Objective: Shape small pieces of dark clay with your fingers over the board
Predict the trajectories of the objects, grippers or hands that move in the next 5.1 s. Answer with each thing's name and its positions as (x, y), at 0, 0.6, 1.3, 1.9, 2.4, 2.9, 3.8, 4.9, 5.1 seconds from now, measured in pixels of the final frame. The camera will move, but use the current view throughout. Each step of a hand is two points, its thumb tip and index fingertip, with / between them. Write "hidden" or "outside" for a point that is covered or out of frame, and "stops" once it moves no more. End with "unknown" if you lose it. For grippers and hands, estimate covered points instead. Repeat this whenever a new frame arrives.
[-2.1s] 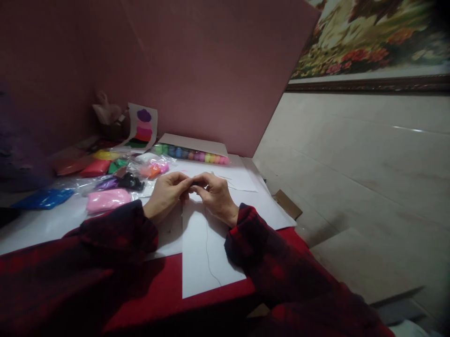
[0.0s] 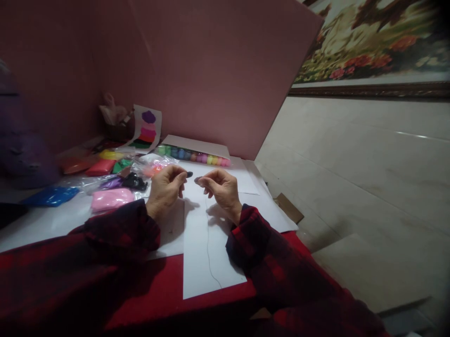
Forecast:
small piece of dark clay: (190, 174) (192, 174) (196, 181) (200, 179) (197, 180) (192, 182) (196, 180) stops
left hand: (188, 173)/(185, 175) (194, 178)/(190, 173) (200, 183)/(195, 182) (201, 182)/(195, 181) (203, 182)/(198, 185) (194, 177)/(190, 177) (204, 183)/(194, 180) (201, 181)/(195, 175) (204, 182)/(200, 182)

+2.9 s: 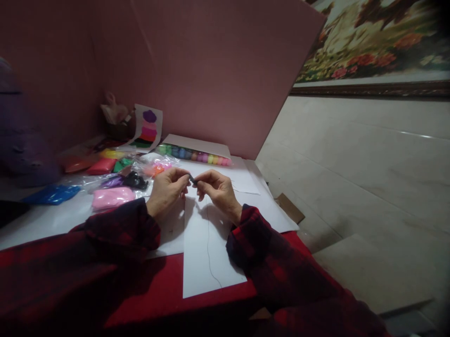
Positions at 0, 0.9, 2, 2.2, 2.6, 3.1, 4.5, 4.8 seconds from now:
left hand: (194, 176)/(191, 176) (204, 183)/(195, 179) (202, 180)/(196, 174) (205, 181)/(200, 181) (199, 180)/(194, 181) (198, 176)/(193, 173) (202, 179)/(196, 181) (202, 180)/(195, 182)
right hand: (194, 181)/(197, 180) (195, 180)/(197, 181) (202, 171)/(206, 176) (198, 175)/(199, 179) (196, 178)/(200, 179) (201, 171)/(205, 174) (193, 179)/(200, 176) (195, 181)/(198, 181)

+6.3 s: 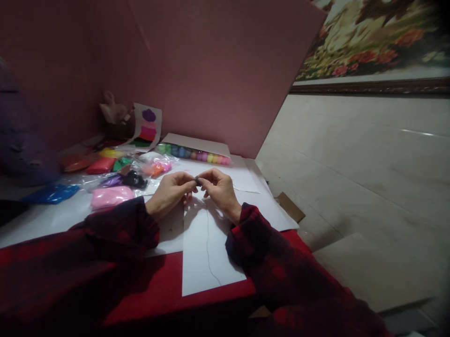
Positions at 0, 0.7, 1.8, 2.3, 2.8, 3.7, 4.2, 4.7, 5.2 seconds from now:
left hand: (203, 182)/(196, 185) (202, 184)/(194, 186) (202, 186)/(196, 187) (201, 185)/(195, 186) (201, 180)/(192, 181) (202, 176)/(194, 181) (203, 179)/(191, 180) (203, 180)/(193, 182) (194, 173)/(186, 175)

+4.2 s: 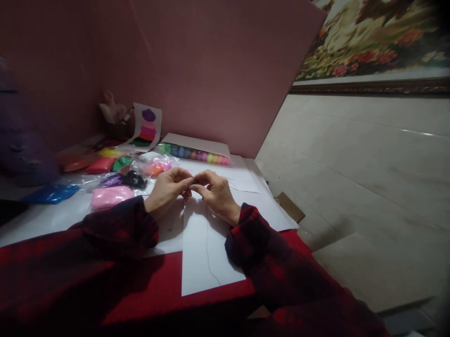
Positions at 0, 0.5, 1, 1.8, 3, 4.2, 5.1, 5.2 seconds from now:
left hand: (202, 179)/(190, 180) (203, 180)/(193, 182) (193, 173)/(186, 174) (202, 179)/(197, 180) (197, 181)/(194, 178) (188, 173)/(186, 179) (195, 175)/(188, 175) (197, 176)/(191, 176)
right hand: (192, 184)/(194, 184) (195, 183)/(195, 185) (198, 178)/(200, 180) (192, 184)/(192, 183) (194, 180)/(192, 180) (198, 176)/(197, 181) (198, 177)/(201, 181) (195, 178)/(199, 181)

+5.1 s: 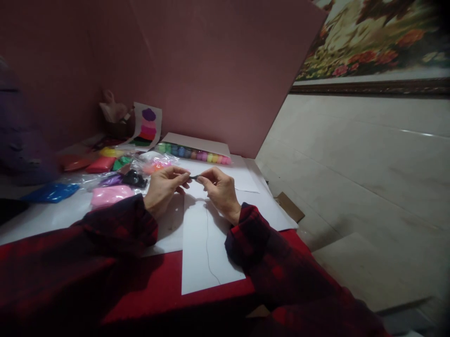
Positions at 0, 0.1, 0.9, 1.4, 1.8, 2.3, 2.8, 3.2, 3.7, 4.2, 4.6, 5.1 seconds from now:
left hand: (195, 174)/(188, 174) (197, 175)/(191, 175) (200, 177)/(194, 183) (202, 181)/(195, 184) (198, 177)/(193, 178) (203, 179)/(198, 183) (202, 179)/(195, 182) (200, 173)/(193, 183) (202, 178)/(193, 185) (204, 182)/(193, 187) (203, 179)/(193, 187) (203, 180)/(194, 191)

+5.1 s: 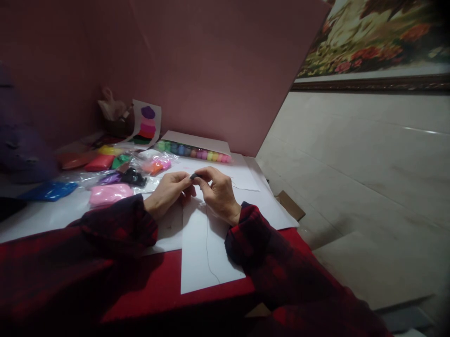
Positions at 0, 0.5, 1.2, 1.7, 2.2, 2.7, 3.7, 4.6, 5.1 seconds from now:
left hand: (202, 178)/(193, 190) (204, 184)/(194, 191) (203, 179)/(195, 183) (200, 180)/(193, 179) (201, 178)/(195, 178) (203, 178)/(197, 178) (198, 177)/(192, 177) (200, 172)/(192, 182) (202, 177)/(194, 183)
right hand: (196, 177)/(194, 178) (193, 182)/(190, 183) (196, 182)/(192, 183) (195, 178)/(197, 178) (203, 174)/(203, 175) (195, 176)/(193, 175) (201, 173)/(204, 174) (194, 179)/(194, 179) (196, 178)/(196, 179)

